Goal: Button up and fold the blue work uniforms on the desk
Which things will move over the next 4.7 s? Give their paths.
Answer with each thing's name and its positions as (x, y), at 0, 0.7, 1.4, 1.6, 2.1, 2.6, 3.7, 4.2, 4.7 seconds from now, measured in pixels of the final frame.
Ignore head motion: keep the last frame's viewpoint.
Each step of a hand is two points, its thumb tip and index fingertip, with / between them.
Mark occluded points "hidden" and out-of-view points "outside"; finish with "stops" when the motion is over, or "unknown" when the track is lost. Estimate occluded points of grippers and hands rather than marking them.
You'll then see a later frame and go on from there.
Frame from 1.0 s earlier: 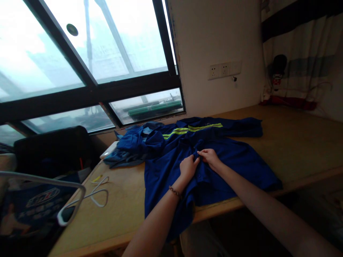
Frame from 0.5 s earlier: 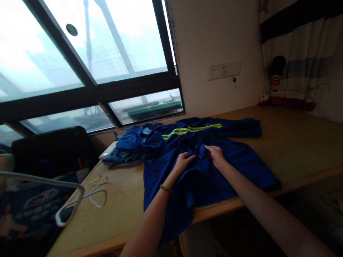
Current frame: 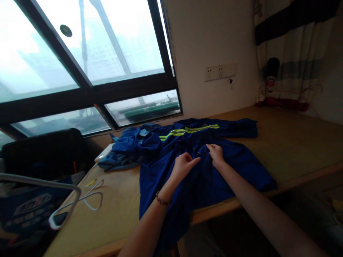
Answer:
dark blue work jacket with yellow reflective stripes: (199, 163) (197, 155) (195, 157) (195, 157) (196, 157) (195, 157) (196, 158) (193, 163) (151, 120)
left hand: (198, 160)/(193, 163) (191, 157)/(188, 155) (189, 157)/(190, 159) (190, 159)/(190, 158) (192, 158)/(190, 162) (193, 160)/(190, 163) (183, 158)/(165, 144) (196, 159)/(194, 155) (135, 106)/(134, 104)
right hand: (206, 144)/(207, 147) (192, 155)/(192, 154) (192, 155)/(194, 159) (192, 156)/(192, 160) (193, 153)/(192, 157) (192, 154)/(195, 160) (213, 143)/(213, 141) (192, 154)/(190, 158) (204, 148)/(197, 141)

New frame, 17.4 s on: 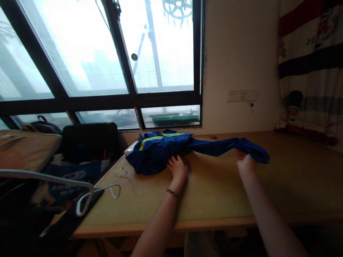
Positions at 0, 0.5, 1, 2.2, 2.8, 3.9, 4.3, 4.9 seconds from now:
dark blue work jacket with yellow reflective stripes: (166, 151) (220, 167) (214, 174) (238, 203) (225, 196) (214, 190) stops
left hand: (183, 164)/(179, 156) (197, 169)/(199, 164) (200, 167)/(198, 169) outside (213, 174)/(210, 164) (200, 163)/(202, 160) (206, 163)/(206, 160) (204, 158)/(203, 159)
right hand: (252, 147)/(249, 144) (270, 155)/(279, 145) (237, 164)/(233, 162) (324, 235)/(292, 223) (224, 169)/(225, 162) (213, 163)/(211, 160) (212, 159)/(212, 158) (212, 155)/(209, 155)

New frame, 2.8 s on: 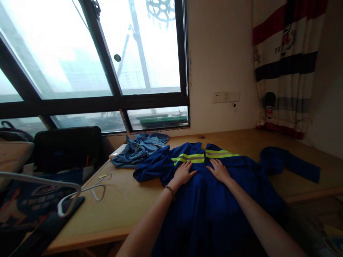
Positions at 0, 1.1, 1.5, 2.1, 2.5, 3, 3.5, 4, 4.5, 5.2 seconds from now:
dark blue work jacket with yellow reflective stripes: (209, 191) (200, 187) (198, 187) (198, 188) stops
left hand: (197, 171)/(195, 163) (185, 163)/(188, 159) (191, 162)/(192, 159) (190, 157)/(189, 158) (191, 157)/(189, 158) (191, 157)/(190, 158) (193, 158)/(193, 160) (192, 158)/(191, 160) stops
right hand: (208, 166)/(209, 160) (199, 161)/(197, 159) (197, 157)/(197, 157) (196, 154)/(194, 154) (194, 156)/(193, 155) (194, 156)/(193, 156) (193, 159)/(194, 160) stops

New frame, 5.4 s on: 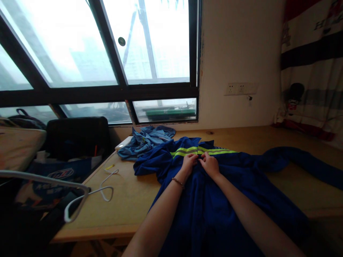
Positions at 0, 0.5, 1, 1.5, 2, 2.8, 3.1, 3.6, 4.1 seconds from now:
left hand: (199, 156)/(197, 157) (199, 158)/(194, 154) (198, 156)/(197, 151) (200, 154)/(202, 147) (199, 168)/(201, 167) (203, 166)/(202, 165) stops
right hand: (200, 159)/(202, 157) (200, 159)/(200, 153) (201, 166)/(203, 163) (203, 170)/(205, 169) (203, 168)/(204, 169) (208, 165)/(206, 164) (208, 165)/(206, 164) (208, 165)/(206, 163) (204, 165)/(207, 166)

